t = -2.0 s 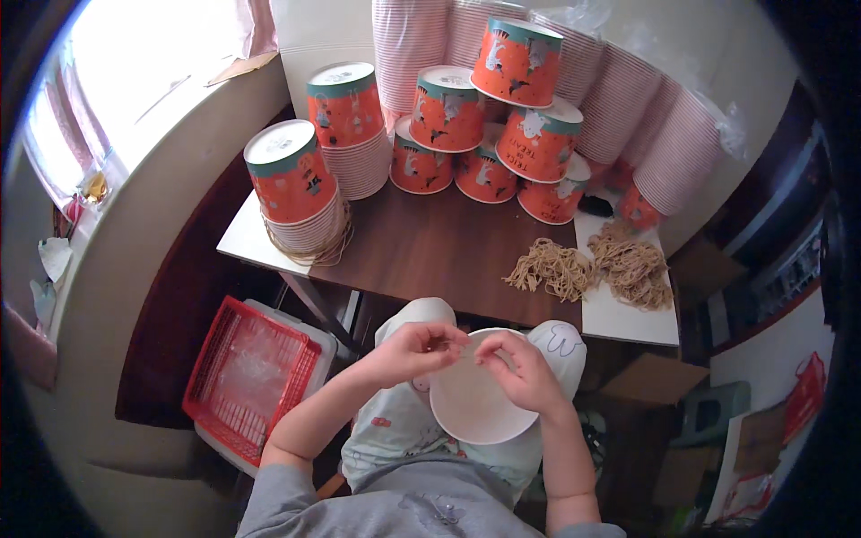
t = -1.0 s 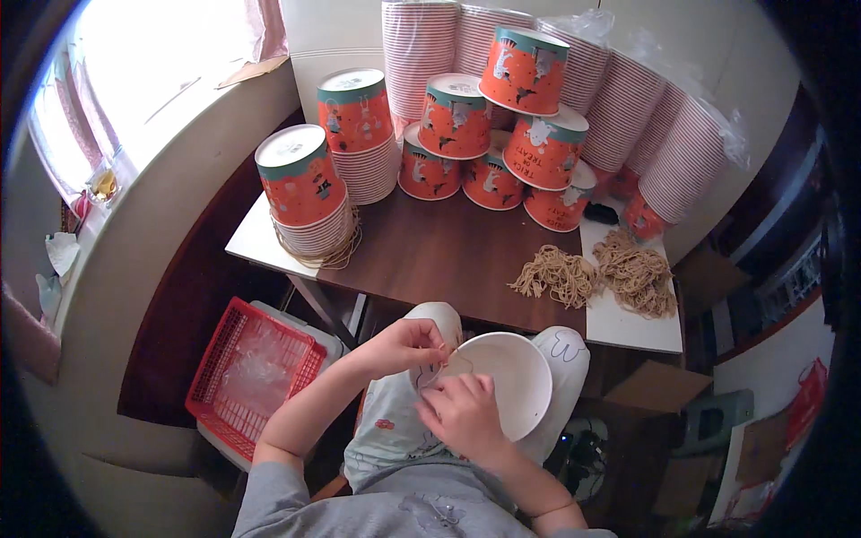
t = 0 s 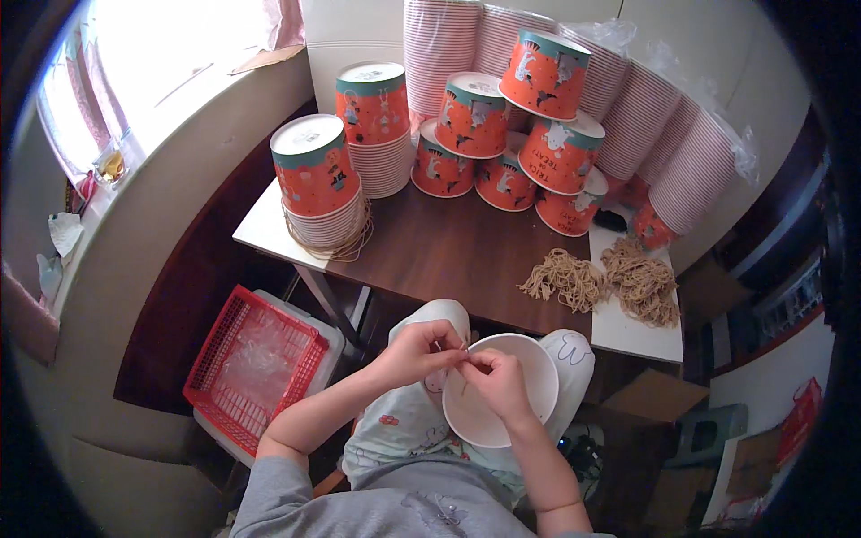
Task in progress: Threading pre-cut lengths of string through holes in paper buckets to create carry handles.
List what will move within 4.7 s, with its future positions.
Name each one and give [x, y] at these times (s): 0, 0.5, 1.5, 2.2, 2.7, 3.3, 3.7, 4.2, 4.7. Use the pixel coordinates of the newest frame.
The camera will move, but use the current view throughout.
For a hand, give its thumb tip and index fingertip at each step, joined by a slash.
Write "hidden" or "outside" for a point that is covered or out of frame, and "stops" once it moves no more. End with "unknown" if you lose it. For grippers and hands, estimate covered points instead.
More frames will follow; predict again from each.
left hand: [461, 354]/[454, 354] [448, 365]/[452, 351] [450, 368]/[456, 359] [450, 372]/[458, 353] [449, 373]/[450, 365] [453, 371]/[454, 361] [448, 374]/[447, 375] [450, 372]/[452, 371] [451, 368]/[451, 368]
right hand: [459, 364]/[460, 359] [462, 363]/[462, 360] [463, 370]/[463, 363] [467, 373]/[466, 367] [465, 371]/[465, 365] [464, 372]/[465, 366] [462, 378]/[464, 365] [457, 374]/[463, 360] [470, 381]/[472, 374]

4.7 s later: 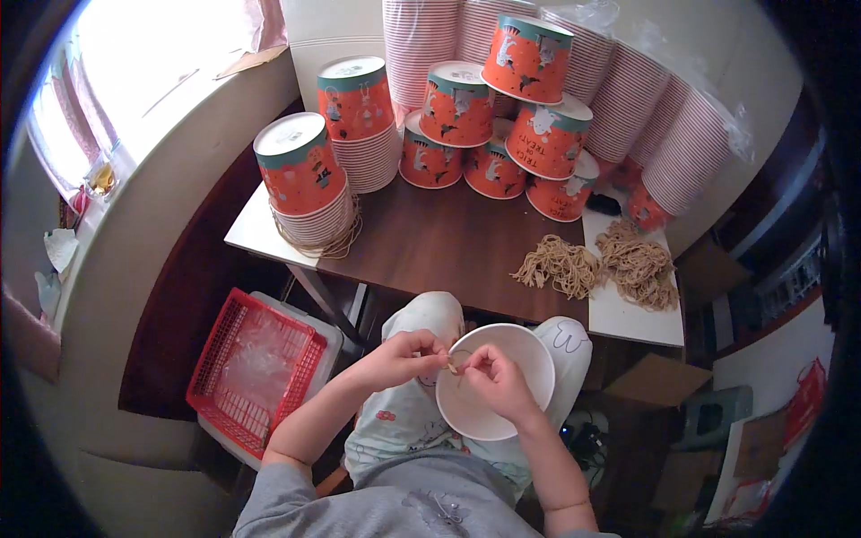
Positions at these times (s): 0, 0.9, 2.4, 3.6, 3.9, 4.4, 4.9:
orange paper bucket with white interior: [495, 381] [495, 381] [495, 381] [495, 381] [495, 381] [490, 393] [485, 399]
length of tan string: [455, 364] [457, 363] [463, 364] [463, 389] [461, 398] [419, 425] [413, 439]
left hand: [443, 360]/[444, 361] [448, 356]/[449, 360] [453, 365]/[452, 361] [451, 394]/[454, 385] [443, 396]/[451, 388] [397, 423]/[394, 424] [401, 455]/[398, 452]
right hand: [465, 373]/[466, 365] [460, 375]/[468, 360] [468, 365]/[470, 360] [471, 395]/[476, 391] [467, 405]/[470, 402] [406, 463]/[409, 460] [402, 478]/[403, 477]

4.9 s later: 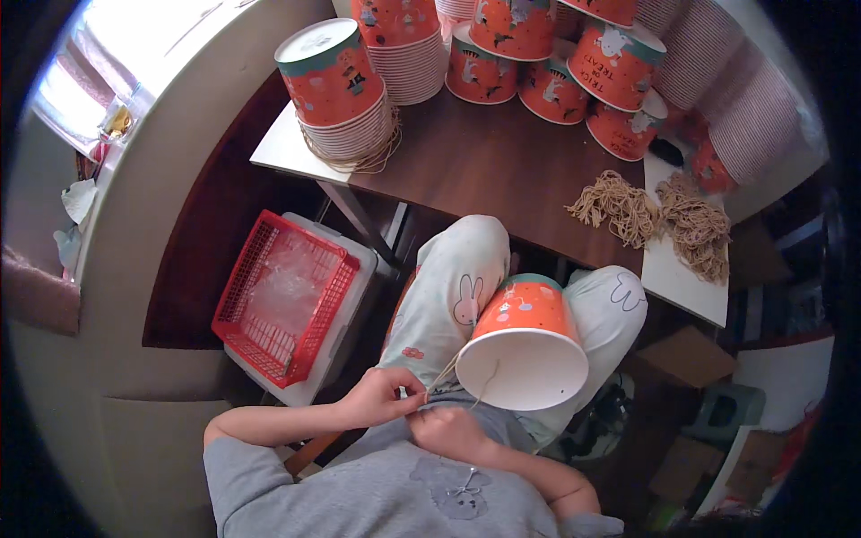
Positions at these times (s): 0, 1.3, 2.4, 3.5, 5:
orange paper bucket with white interior: [522, 346] [520, 345] [543, 321] stops
length of tan string: [439, 382] [570, 434] [530, 365] [515, 385] [551, 347]
left hand: [423, 400]/[419, 395] [467, 403]/[462, 386] [514, 357]/[520, 348] [502, 373]/[503, 391] [452, 329]/[452, 322]
right hand: [420, 424]/[422, 423] [626, 494]/[610, 488] [604, 338]/[596, 355] [589, 350]/[568, 365] [492, 328]/[492, 324]

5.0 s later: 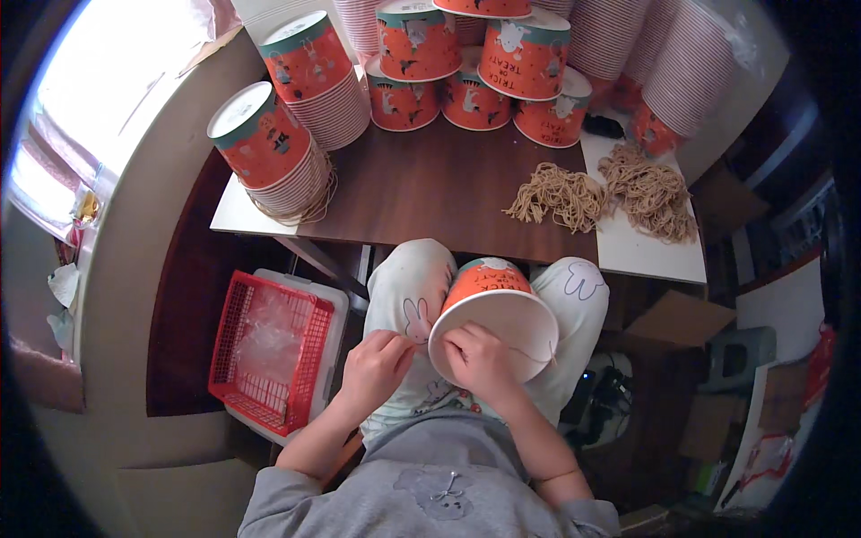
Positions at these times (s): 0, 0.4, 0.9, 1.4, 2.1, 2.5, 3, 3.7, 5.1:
length of tan string: [511, 351] [514, 352] [449, 345] [453, 351] [454, 359] [445, 355] [442, 365] [445, 355] [439, 347]
left hand: [410, 352]/[408, 346] [419, 349]/[421, 338] [386, 354]/[388, 349] [440, 367]/[447, 348] [436, 359]/[442, 357] [433, 363]/[438, 361] [428, 362]/[429, 354] stops
right hand: [449, 344]/[448, 341] [443, 343]/[441, 337] [453, 362]/[458, 339] [455, 360]/[449, 353] [471, 365]/[472, 347] [454, 370]/[447, 354] [432, 387]/[435, 384] [440, 359]/[444, 352] [449, 355]/[449, 350]

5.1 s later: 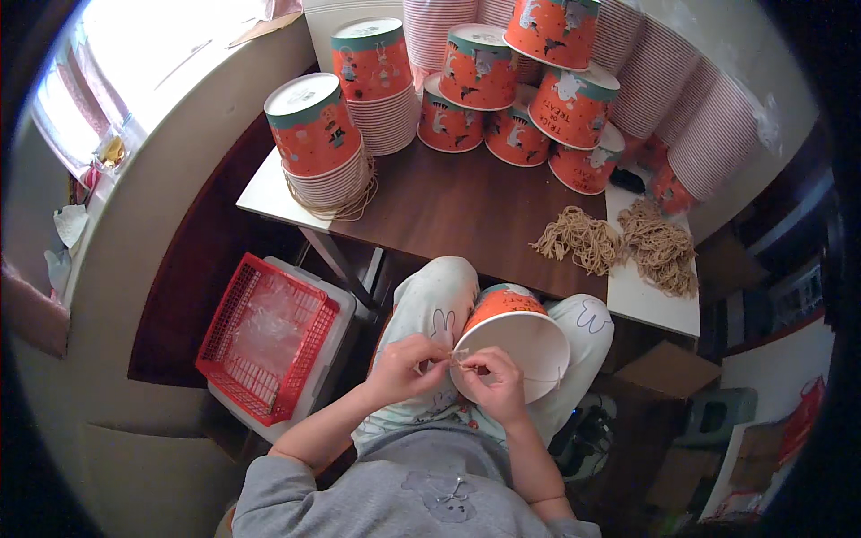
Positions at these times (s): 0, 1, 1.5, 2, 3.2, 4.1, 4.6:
length of tan string: [459, 359] [460, 367] [460, 362] [458, 363] [474, 375] stops
left hand: [443, 371]/[451, 359] [445, 370]/[450, 365] [447, 362]/[445, 352] [446, 357]/[447, 347] [463, 384]/[471, 371] [453, 375]/[457, 368] [458, 384]/[461, 377]
right hand: [466, 368]/[468, 363] [465, 369]/[467, 364] [460, 375]/[468, 361] [458, 373]/[467, 368] [472, 376]/[477, 372] stops

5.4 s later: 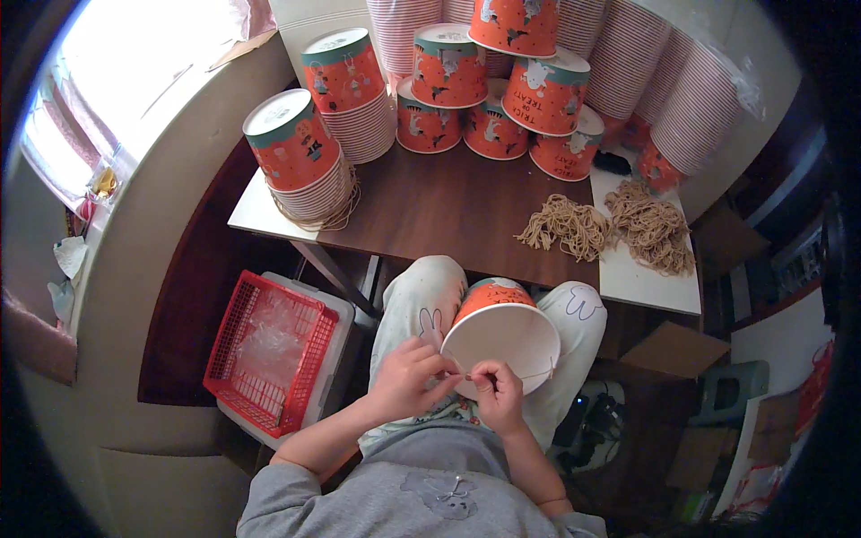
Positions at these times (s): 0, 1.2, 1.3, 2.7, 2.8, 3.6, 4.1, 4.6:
length of tan string: [467, 377] [473, 388] [474, 388] [469, 419] [470, 418] [446, 416] [427, 419] [426, 418]
left hand: [453, 378]/[448, 372] [458, 388]/[461, 380] [457, 391]/[461, 382] [462, 427]/[466, 426] [463, 424]/[466, 424] [439, 387]/[441, 391] [437, 378]/[436, 382] [433, 377]/[433, 383]
right hand: [472, 374]/[476, 372] [476, 382]/[481, 380] [479, 385]/[484, 383] [471, 440]/[473, 439] [472, 438]/[473, 439] [434, 446]/[446, 416] [433, 457]/[428, 451] [422, 463]/[425, 457]

